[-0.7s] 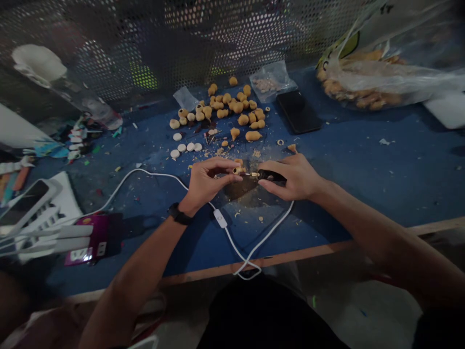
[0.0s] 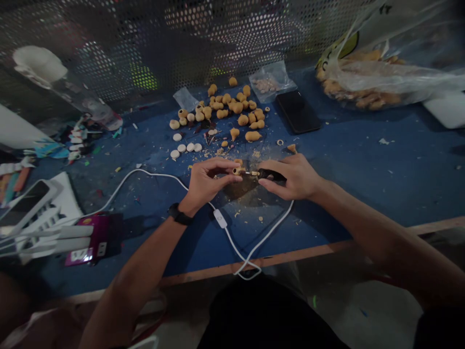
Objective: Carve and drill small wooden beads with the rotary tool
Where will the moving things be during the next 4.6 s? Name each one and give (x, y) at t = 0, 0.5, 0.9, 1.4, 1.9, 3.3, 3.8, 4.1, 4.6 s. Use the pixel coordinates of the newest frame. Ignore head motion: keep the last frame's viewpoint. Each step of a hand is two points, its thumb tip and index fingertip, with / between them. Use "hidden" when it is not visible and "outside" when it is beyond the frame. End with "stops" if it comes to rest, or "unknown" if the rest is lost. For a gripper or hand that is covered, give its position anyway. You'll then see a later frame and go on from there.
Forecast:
black corded rotary tool: (270, 174) (271, 175) (271, 174) (273, 166) (273, 165) (270, 168) (269, 170) stops
left hand: (244, 180)/(239, 167) (245, 180)/(239, 168) (245, 180)/(239, 168) (244, 177)/(238, 167) (242, 174)/(239, 164) (251, 184)/(249, 171) (248, 180)/(243, 169) (241, 171)/(235, 161) (240, 171)/(236, 161)
right hand: (261, 180)/(258, 173) (260, 181)/(258, 173) (261, 178)/(258, 172) (264, 170)/(261, 163) (264, 170)/(261, 163) (247, 176)/(257, 174) (258, 168)/(253, 174) (256, 173)/(256, 177) (256, 173)/(256, 179)

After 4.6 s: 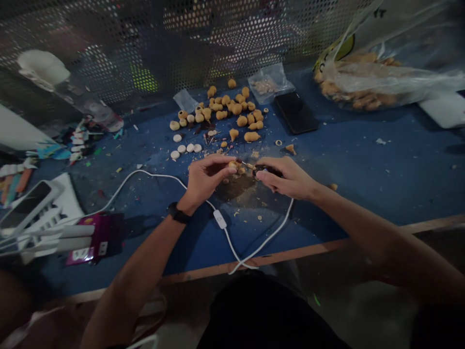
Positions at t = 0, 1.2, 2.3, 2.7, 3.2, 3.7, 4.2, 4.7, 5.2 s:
left hand: (239, 170)/(235, 161) (240, 172)/(236, 165) (239, 173)/(236, 165) (240, 173)/(236, 165) (240, 174)/(237, 165) (239, 173)/(238, 164) (238, 171)/(235, 160) (229, 162)/(234, 157) (236, 165)/(241, 166)
right hand: (254, 173)/(255, 178) (253, 175)/(261, 186) (253, 176)/(263, 187) (254, 176)/(264, 187) (254, 175)/(261, 186) (254, 175)/(261, 185) (255, 172)/(262, 182) (254, 173)/(262, 183) (248, 178)/(257, 173)

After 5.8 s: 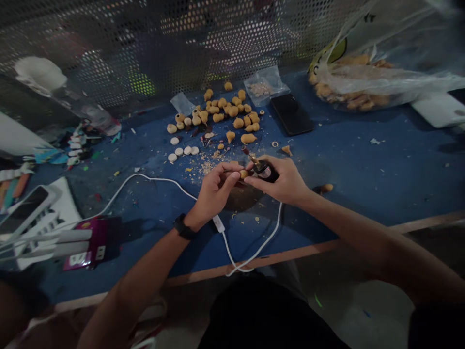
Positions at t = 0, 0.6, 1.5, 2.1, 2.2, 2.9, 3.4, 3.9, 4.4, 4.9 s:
small tan wooden bead: (243, 174) (241, 177) (233, 175) stops
left hand: (240, 173)/(242, 172) (251, 188)/(244, 174) (237, 179)/(234, 174) stops
right hand: (245, 179)/(249, 172) (245, 181)/(248, 175) (255, 174)/(257, 174) (254, 178)/(257, 178) (254, 179)/(257, 179) stops

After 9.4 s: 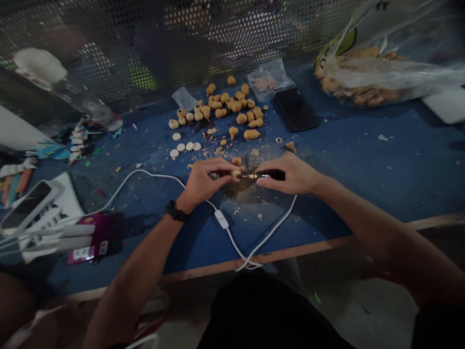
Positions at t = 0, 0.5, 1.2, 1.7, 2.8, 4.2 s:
small tan wooden bead: (236, 174) (235, 173) (236, 174) (236, 174) (235, 172) (243, 181)
left hand: (241, 179)/(240, 173) (243, 179)/(239, 175) (243, 180)/(237, 176) (243, 180)/(237, 175) (241, 178)/(239, 171) (248, 185)/(244, 182)

